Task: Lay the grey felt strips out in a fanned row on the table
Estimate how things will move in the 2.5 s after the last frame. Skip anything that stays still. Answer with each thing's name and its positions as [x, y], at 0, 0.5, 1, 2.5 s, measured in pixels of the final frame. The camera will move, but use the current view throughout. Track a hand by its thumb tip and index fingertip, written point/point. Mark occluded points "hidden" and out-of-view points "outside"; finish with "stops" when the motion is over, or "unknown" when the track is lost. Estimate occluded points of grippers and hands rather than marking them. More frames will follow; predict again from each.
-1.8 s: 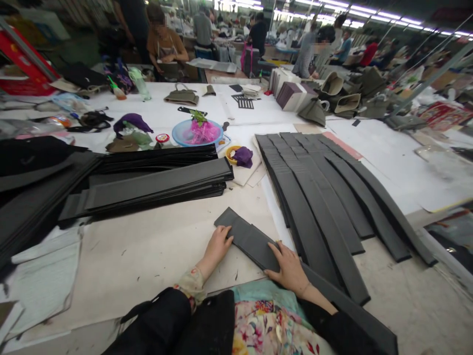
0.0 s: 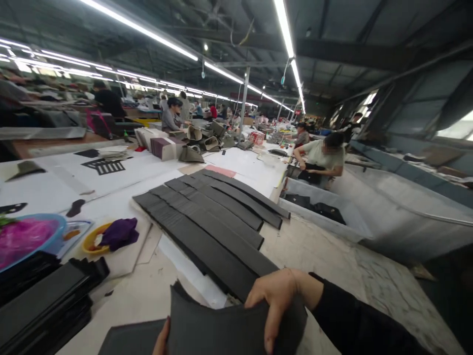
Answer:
grey felt strip: [233, 330] [248, 325] [234, 323] [221, 337]
grey felt strip: [137, 339] [137, 339] [137, 339] outside
right hand: [275, 352]/[256, 338] [258, 305]/[255, 317] [259, 316]/[251, 314] outside/[182, 332]

